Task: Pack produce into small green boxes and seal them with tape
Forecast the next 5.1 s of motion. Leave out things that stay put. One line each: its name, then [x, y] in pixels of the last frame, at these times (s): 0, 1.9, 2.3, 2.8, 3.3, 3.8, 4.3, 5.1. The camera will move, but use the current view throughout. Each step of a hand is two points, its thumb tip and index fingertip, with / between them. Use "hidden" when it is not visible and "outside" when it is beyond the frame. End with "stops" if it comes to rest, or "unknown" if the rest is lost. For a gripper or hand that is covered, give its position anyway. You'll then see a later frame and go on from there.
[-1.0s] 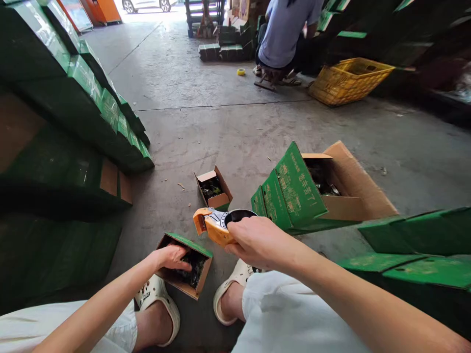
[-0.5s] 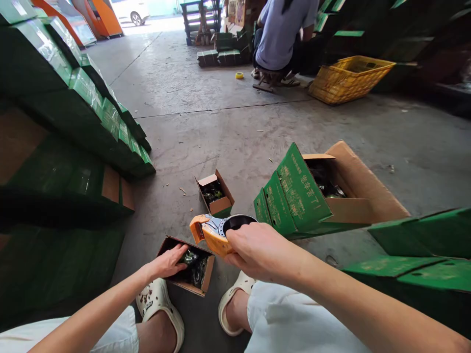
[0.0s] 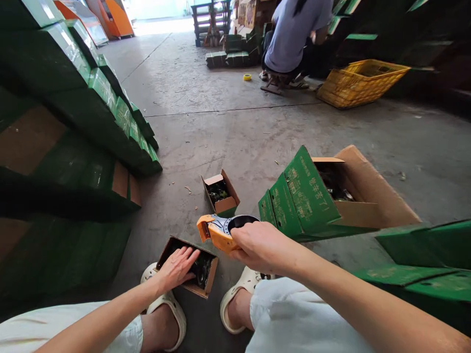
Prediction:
small green cardboard box: [188, 268] [187, 261] [187, 261] [187, 261] [192, 259] [192, 262] [188, 262] [187, 256]
orange tape dispenser: [222, 231] [189, 244] [204, 238] [220, 262] [226, 257] [226, 261] [219, 263] [205, 268]
left hand: [193, 267]/[199, 254] [194, 273]/[195, 262] [192, 278]/[190, 267] [161, 247]/[166, 230] [173, 256]/[177, 239] [173, 260]/[172, 249] [164, 251]/[165, 240] [164, 245]/[167, 243]
right hand: [233, 250]/[239, 247] [200, 247]/[213, 247] [207, 251]/[216, 250] [214, 266]/[225, 267] [209, 259]/[231, 262] [205, 259]/[224, 263] unknown

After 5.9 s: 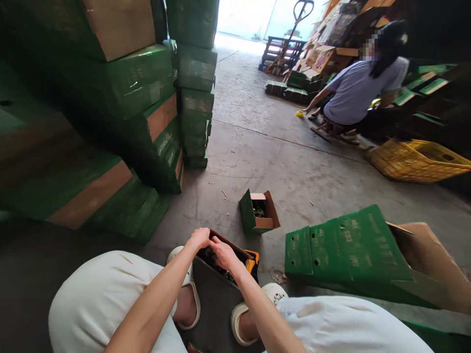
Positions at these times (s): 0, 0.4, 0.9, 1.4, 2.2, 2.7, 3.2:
left hand: [209, 243]/[208, 238] [205, 243]/[207, 240] [205, 244]/[208, 242] [206, 244]/[209, 241] [209, 249]/[213, 242] [211, 256]/[212, 246] [210, 254]/[212, 246]
right hand: [214, 253]/[206, 247] [206, 261]/[200, 245] [232, 275]/[233, 260] [228, 269]/[231, 258] [223, 271]/[229, 265] [215, 276]/[225, 279] [217, 273]/[223, 272]

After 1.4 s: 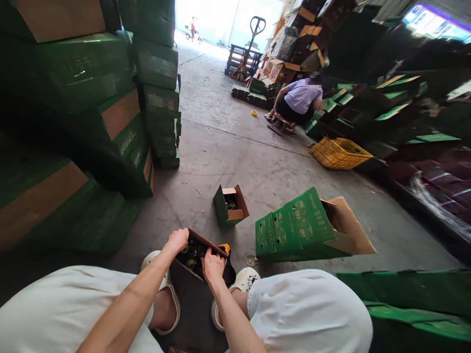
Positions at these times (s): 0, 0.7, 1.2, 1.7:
left hand: [182, 239]/[185, 236] [186, 244]/[189, 236] [188, 250]/[188, 241] [186, 248]/[188, 241]
right hand: [205, 259]/[208, 248] [200, 261]/[206, 255] [192, 268]/[203, 268] [194, 264]/[200, 263]

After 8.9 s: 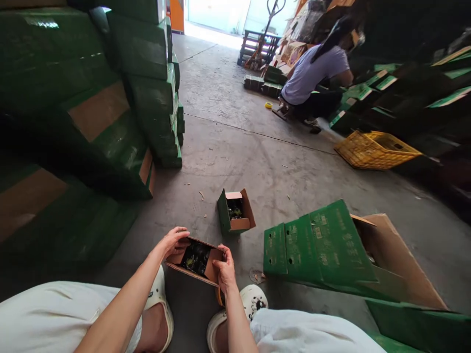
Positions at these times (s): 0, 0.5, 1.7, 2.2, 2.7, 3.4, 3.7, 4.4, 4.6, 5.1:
orange tape dispenser: [221, 292] [221, 292] [221, 292] [226, 282] [217, 254] [169, 250] [170, 255] [173, 229] stops
right hand: [217, 262]/[219, 248] [196, 275]/[205, 253] [196, 260]/[202, 242] [223, 275]/[225, 282] [227, 255]/[223, 262] [194, 240]/[204, 250] stops

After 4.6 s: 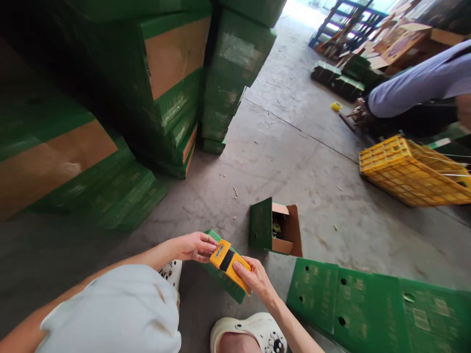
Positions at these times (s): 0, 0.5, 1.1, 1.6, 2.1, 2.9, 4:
orange tape dispenser: [231, 265] [231, 266] [224, 263] [236, 272] [230, 270] [232, 273] [265, 306]
left hand: [217, 249]/[217, 245] [212, 246]/[216, 246] [215, 240]/[209, 243] [190, 224]/[187, 226] [195, 228]/[193, 231] unknown
right hand: [232, 263]/[235, 273] [232, 263]/[236, 273] [224, 259]/[233, 271] [237, 271]/[246, 285] [232, 268]/[241, 282] [233, 269]/[242, 283] [261, 297]/[271, 311]

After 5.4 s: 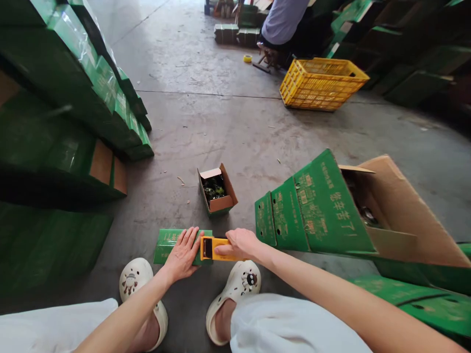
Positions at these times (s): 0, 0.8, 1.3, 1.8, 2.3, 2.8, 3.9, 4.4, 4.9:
orange tape dispenser: [221, 249] [225, 248] [227, 248] [235, 245] [192, 248] [184, 252] [219, 247] [213, 245] [213, 248]
left hand: [197, 262]/[203, 232] [201, 266]/[203, 234] [201, 264]/[203, 233] [183, 260]/[186, 228] [169, 234]/[177, 238] unknown

